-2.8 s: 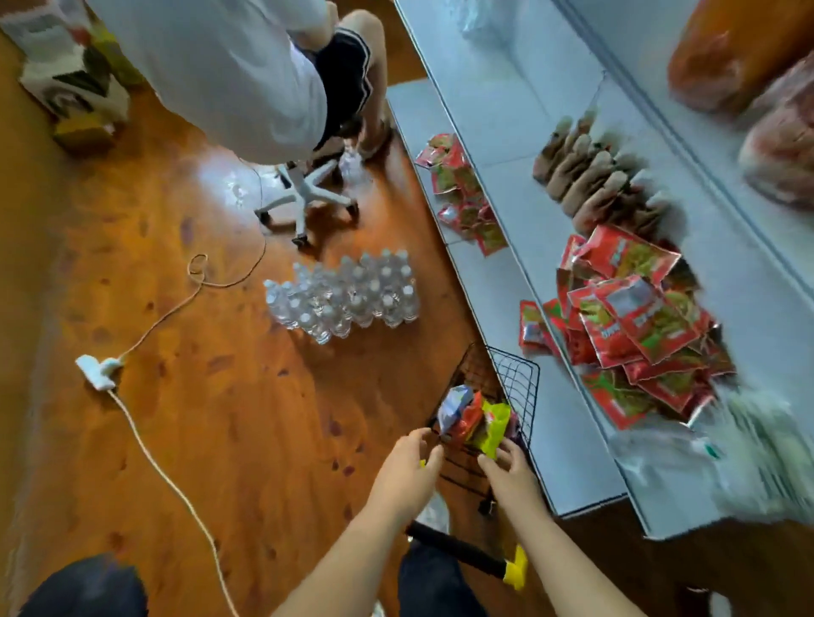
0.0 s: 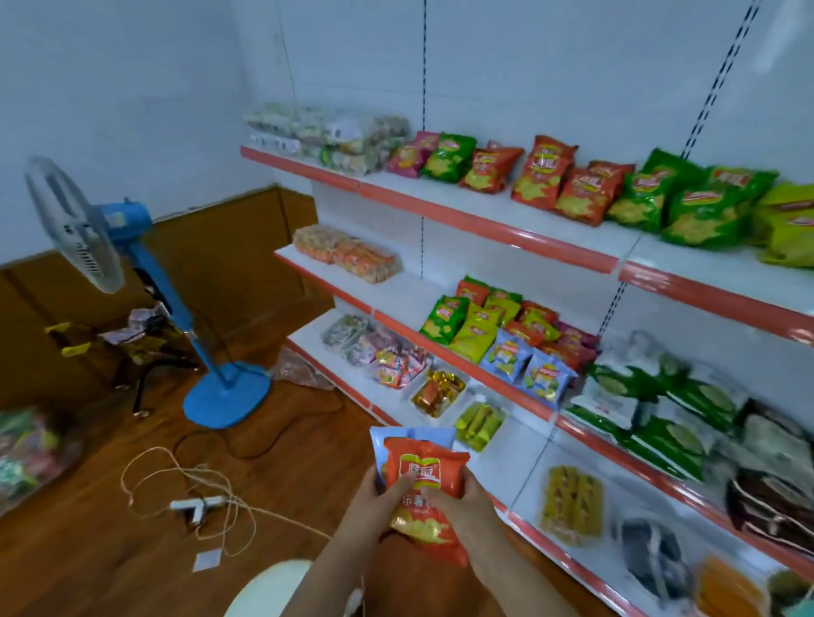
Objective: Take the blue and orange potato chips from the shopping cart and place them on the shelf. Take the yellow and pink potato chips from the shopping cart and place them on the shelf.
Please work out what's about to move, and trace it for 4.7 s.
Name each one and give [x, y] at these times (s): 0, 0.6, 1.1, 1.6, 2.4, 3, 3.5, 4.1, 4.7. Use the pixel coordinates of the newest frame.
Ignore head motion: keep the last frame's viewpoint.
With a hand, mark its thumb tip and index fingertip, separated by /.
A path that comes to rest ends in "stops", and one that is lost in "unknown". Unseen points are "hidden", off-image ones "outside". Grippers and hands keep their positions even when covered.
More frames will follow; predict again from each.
blue and orange chip bags: hidden hidden [407, 285] [437, 293] stops

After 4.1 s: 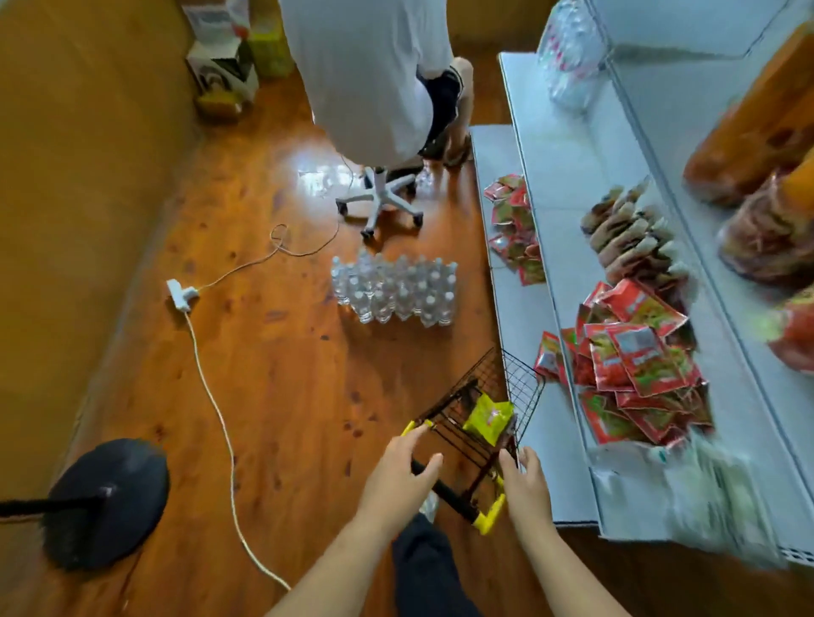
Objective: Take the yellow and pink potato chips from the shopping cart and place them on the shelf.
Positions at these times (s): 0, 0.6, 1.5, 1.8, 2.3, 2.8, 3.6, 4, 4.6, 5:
yellow and pink chip bags: [488, 419] [492, 413] [497, 398] [517, 393] [711, 592] hidden hidden hidden hidden hidden
left hand: [443, 451]/[429, 419] [472, 411]/[480, 403] [486, 394]/[482, 363] [500, 390]/[548, 354] [720, 616]/[728, 576] unknown
right hand: [503, 448]/[522, 440] [484, 413]/[501, 419] [494, 398]/[521, 402] [511, 399]/[540, 376] outside unknown

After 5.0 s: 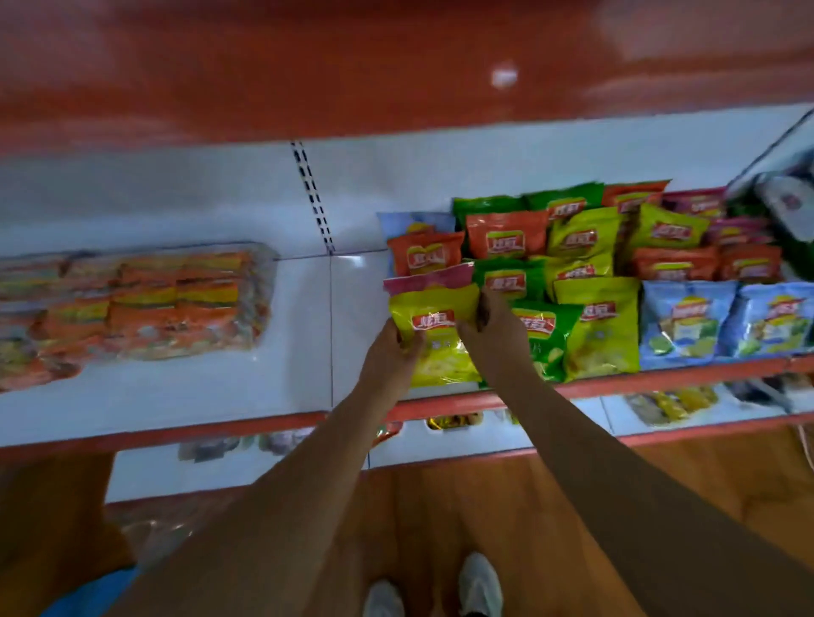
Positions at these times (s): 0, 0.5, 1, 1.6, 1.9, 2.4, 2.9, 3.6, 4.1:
yellow chip bag: [666, 233] [666, 233] [666, 233] [704, 218] [688, 226] [686, 216] [652, 222] [624, 216] hidden
left hand: [427, 330]/[419, 321] [417, 316]/[359, 284] [599, 353]/[609, 305] [627, 336]/[608, 287] [660, 253]/[647, 231] [684, 228]/[652, 225] [656, 215]/[639, 201] [730, 232]/[701, 209] [736, 200]/[725, 180]
right hand: [459, 323]/[466, 304] [519, 306]/[515, 277] [590, 263]/[581, 235] [634, 237]/[630, 210] [698, 301]/[698, 256] [671, 308]/[676, 267] [666, 316]/[670, 246] [744, 331]/[749, 270] [741, 321]/[756, 256]

